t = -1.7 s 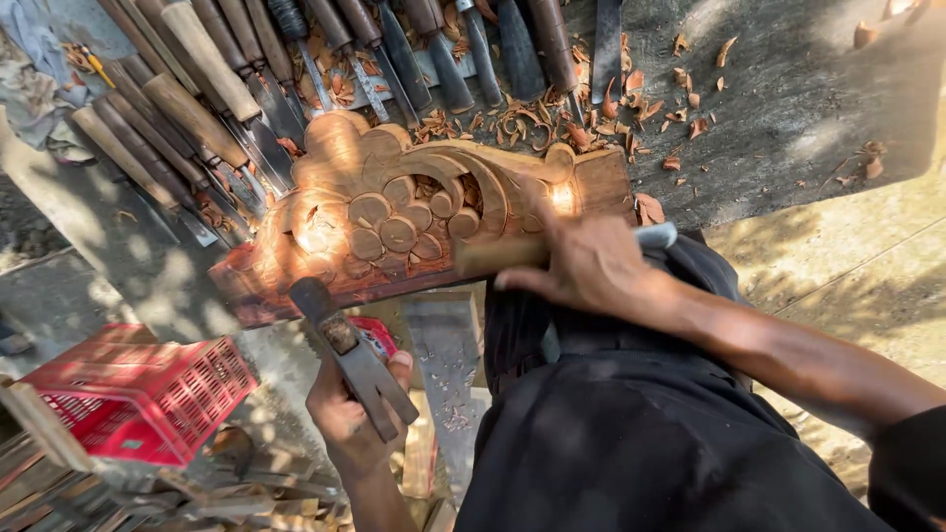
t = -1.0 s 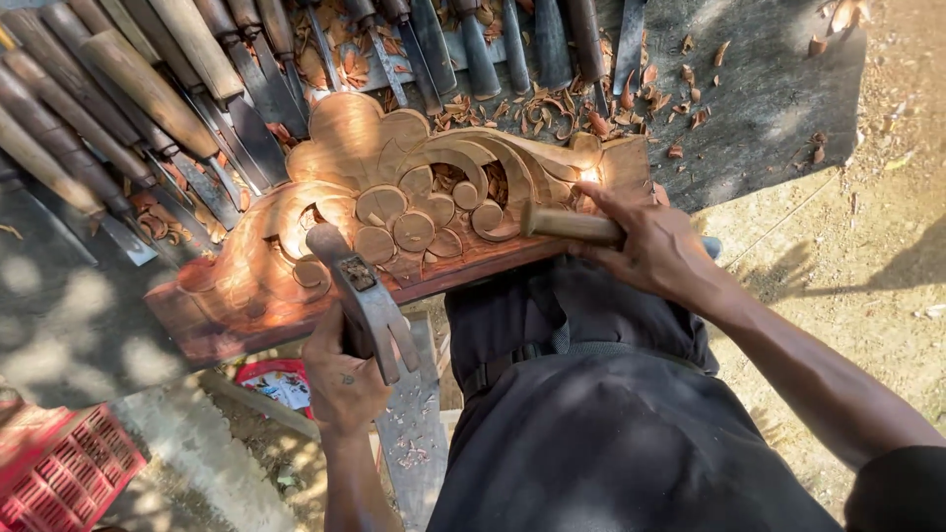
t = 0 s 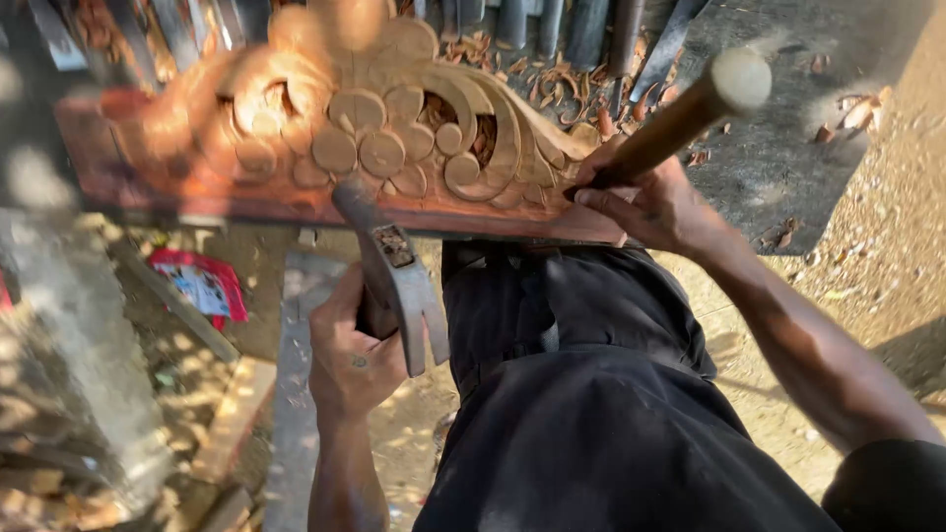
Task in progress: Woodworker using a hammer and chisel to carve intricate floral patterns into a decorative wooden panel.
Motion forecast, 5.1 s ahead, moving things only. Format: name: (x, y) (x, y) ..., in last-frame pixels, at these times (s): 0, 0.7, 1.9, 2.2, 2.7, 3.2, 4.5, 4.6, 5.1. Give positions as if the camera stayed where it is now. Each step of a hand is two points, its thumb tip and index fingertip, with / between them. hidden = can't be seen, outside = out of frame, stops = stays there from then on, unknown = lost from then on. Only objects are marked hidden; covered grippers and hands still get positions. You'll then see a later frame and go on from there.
claw hammer: (392, 273) (385, 302) (436, 305) (443, 357) (430, 416) (422, 168) (564, 167) (717, 74) (411, 80)
wooden-handled chisel: (665, 130) (545, 87) hidden hidden hidden (520, 85) (575, 65) (580, 64) (572, 108)
left hand: (417, 304)/(396, 293) (425, 331)/(388, 323) (426, 338)/(373, 336) (375, 362)/(319, 375) (285, 369)/(178, 350) (362, 197)/(290, 137) (485, 198)/(494, 137) (510, 159)/(513, 45) (388, 156)/(366, 110)
right hand: (583, 198)/(586, 175) (527, 159)/(524, 143) (537, 168)/(535, 146) (529, 160)/(522, 140) (522, 161)/(506, 144) (533, 168)/(512, 153) (542, 162)/(551, 158) (543, 164)/(551, 162) (538, 182)/(524, 166)

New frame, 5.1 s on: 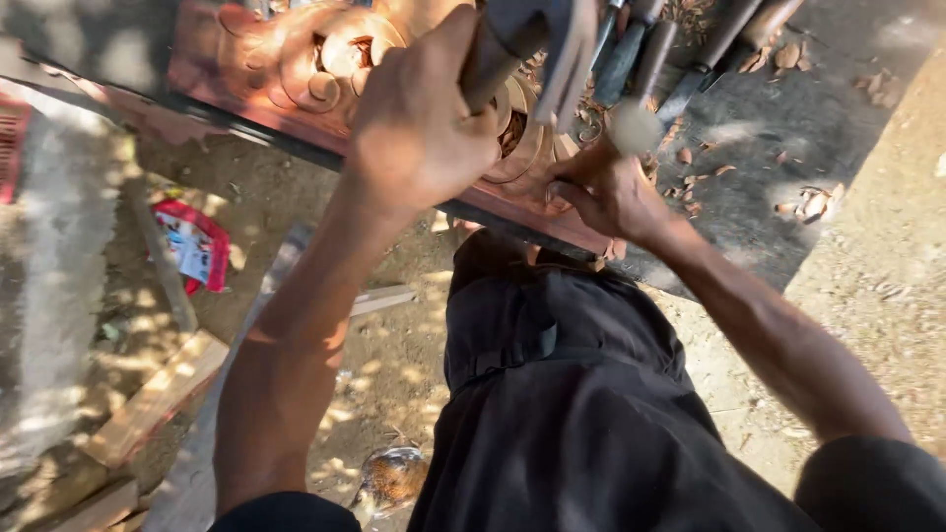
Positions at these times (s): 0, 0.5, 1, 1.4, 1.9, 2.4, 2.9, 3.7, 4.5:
claw hammer: (529, 41) (570, 85) (580, 88) (781, 89) (655, 151) (515, 154) (440, 372) (499, 402) (615, 371)
wooden-handled chisel: (613, 145) (688, 123) (699, 126) (673, 110) (644, 91) (618, 75) (579, 281) (602, 264) (613, 257)
left hand: (482, 99)/(484, 52) (498, 135)/(508, 62) (514, 137)/(509, 86) (627, 150)/(670, 19) (615, 144)/(632, 82) (500, 200)/(491, 169) (493, 375)/(452, 350) (553, 379)/(518, 376) (640, 332)/(617, 353)
right hand: (565, 199)/(557, 182) (573, 180)/(574, 164) (572, 181)/(570, 167) (571, 184)/(571, 158) (588, 209)/(595, 174) (591, 85)/(605, 106) (602, 337)/(562, 289) (620, 309)/(586, 263) (638, 290)/(594, 256)

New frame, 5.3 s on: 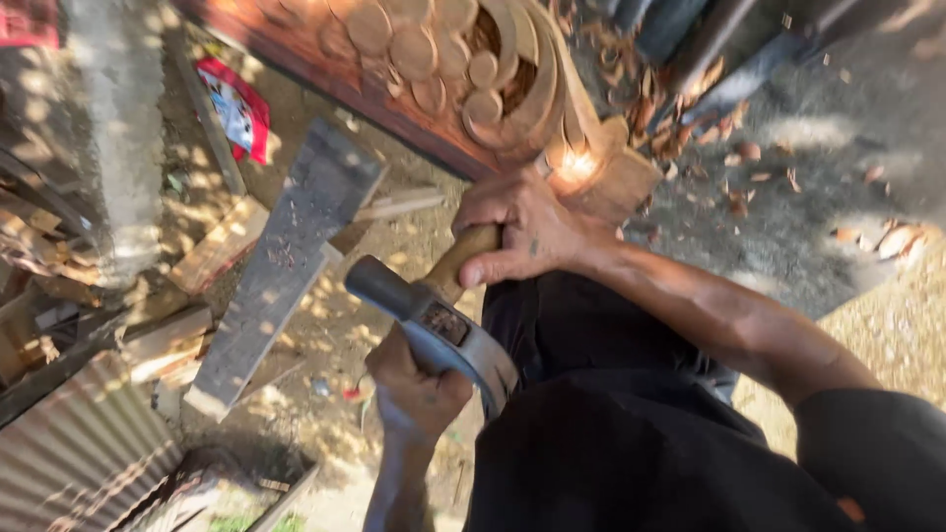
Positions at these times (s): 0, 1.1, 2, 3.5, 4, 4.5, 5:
claw hammer: (440, 334) (394, 394) (444, 489) (352, 277) (246, 230) (104, 343) (209, 305)
wooden-handled chisel: (473, 251) (493, 281) (508, 289) (605, 124) (560, 112) hidden hidden
left hand: (447, 338)/(434, 330) (448, 382)/(428, 393) (489, 376)/(471, 376) (365, 300)/(351, 295) (259, 257)/(195, 194) (154, 322)/(13, 286) (302, 213)/outside
right hand: (464, 279)/(466, 233) (481, 326)/(500, 276) (484, 303)/(530, 271) (554, 158)/(561, 141) (506, 147)/(516, 129) (584, 147)/(580, 123) (559, 187)/(563, 180)

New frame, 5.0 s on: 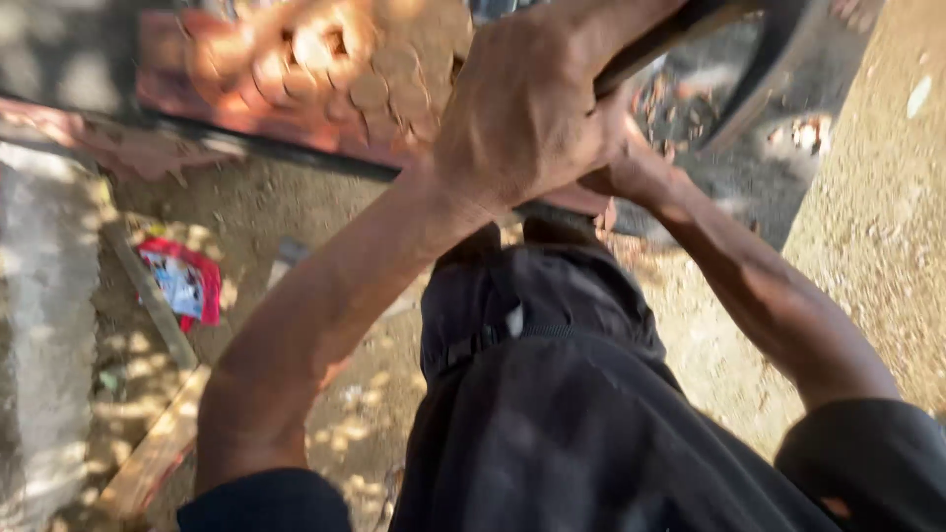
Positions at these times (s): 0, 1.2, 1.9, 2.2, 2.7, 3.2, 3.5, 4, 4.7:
claw hammer: (732, 37) (588, 17) (802, 72) (747, 121) (427, 181) (510, 376) (536, 383) (575, 410) (660, 378)
wooden-handled chisel: hidden hidden hidden hidden (549, 69) (593, 234) (596, 226) (599, 226) (609, 224)
left hand: (638, 69)/(640, 22) (566, 49)/outside (675, 93)/(700, 62) (647, 129)/(742, 94) (490, 218)/(442, 180) (551, 346)/(529, 348) (572, 353)/(557, 363) (598, 364)/(598, 388) (638, 320)/(635, 352)
right hand: (574, 194)/(575, 188) (574, 167)/(568, 147) (559, 215)/(562, 191) (554, 198)/(559, 168) (574, 81)/(551, 103) (570, 226)/(591, 228) (574, 215)/(595, 216) (581, 218)/(597, 220) (591, 222)/(609, 221)

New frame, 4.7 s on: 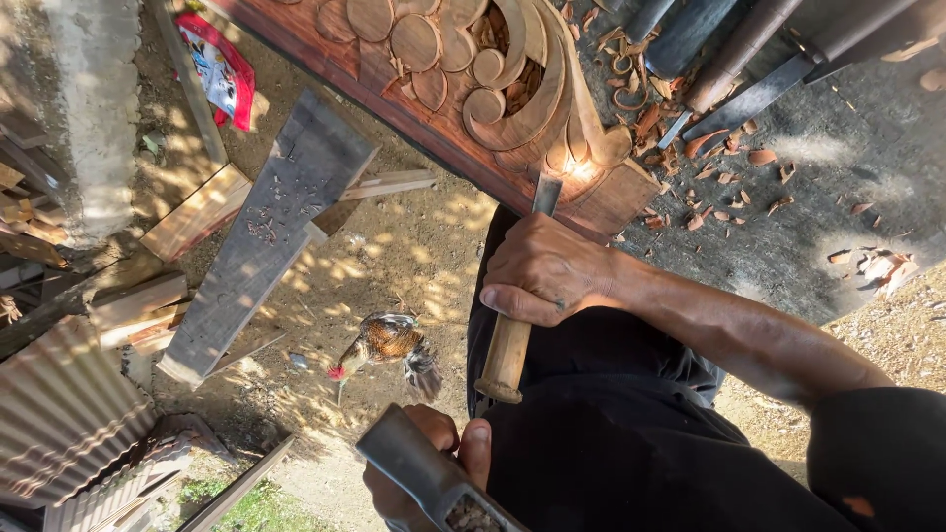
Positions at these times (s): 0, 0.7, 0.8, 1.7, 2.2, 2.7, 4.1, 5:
claw hammer: (440, 488) (491, 444) (498, 408) (423, 456) (467, 383) (432, 418) (428, 446) (367, 465)
wooden-handled chisel: (519, 299) (520, 300) (519, 301) (491, 284) (565, 319) (503, 298) (516, 291) (491, 279)
left hand: (473, 416)/(443, 447) (491, 410)/(459, 417) (509, 413)/(471, 402) (470, 380)/(451, 395) (469, 395)/(453, 390) (466, 401)/(448, 406) (459, 375)/(446, 403) (446, 383)/(424, 416)
right hand: (489, 293)/(531, 289) (491, 281)/(530, 279) (489, 281)/(533, 280) (465, 267)/(513, 267) (537, 317)/(555, 308) (483, 283)/(493, 282) (501, 270)/(515, 273) (491, 236)/(489, 252)

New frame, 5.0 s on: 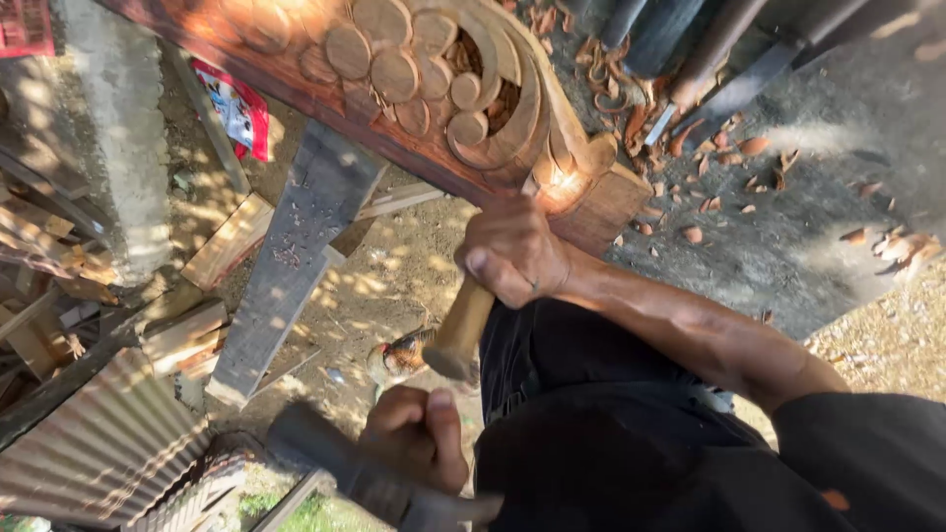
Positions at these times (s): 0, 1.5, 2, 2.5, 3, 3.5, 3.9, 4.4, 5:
claw hammer: (377, 476) (436, 362) (346, 299) (310, 256) (235, 250) (201, 337) (161, 402) (416, 242) (449, 226)
wooden-handled chisel: (480, 291) (473, 283) (607, 160) (588, 159) (535, 149) (628, 99) (581, 130) (529, 165) (559, 149)
left hand: (449, 394)/(430, 426) (459, 367)/(437, 372) (385, 331)/(375, 332) (310, 296)/(293, 252) (230, 280)/(196, 252) (191, 332)/(123, 298) (167, 367)/(59, 357) (370, 215)/(335, 166) (355, 225)/(344, 185)
right hand: (476, 250)/(478, 265) (472, 235)/(474, 254) (640, 208)/(552, 195) (525, 214)/(533, 196) (481, 189)/(498, 170) (531, 199)/(538, 160) (515, 183)/(518, 150) (486, 202)/(494, 192) (504, 195)/(517, 192)

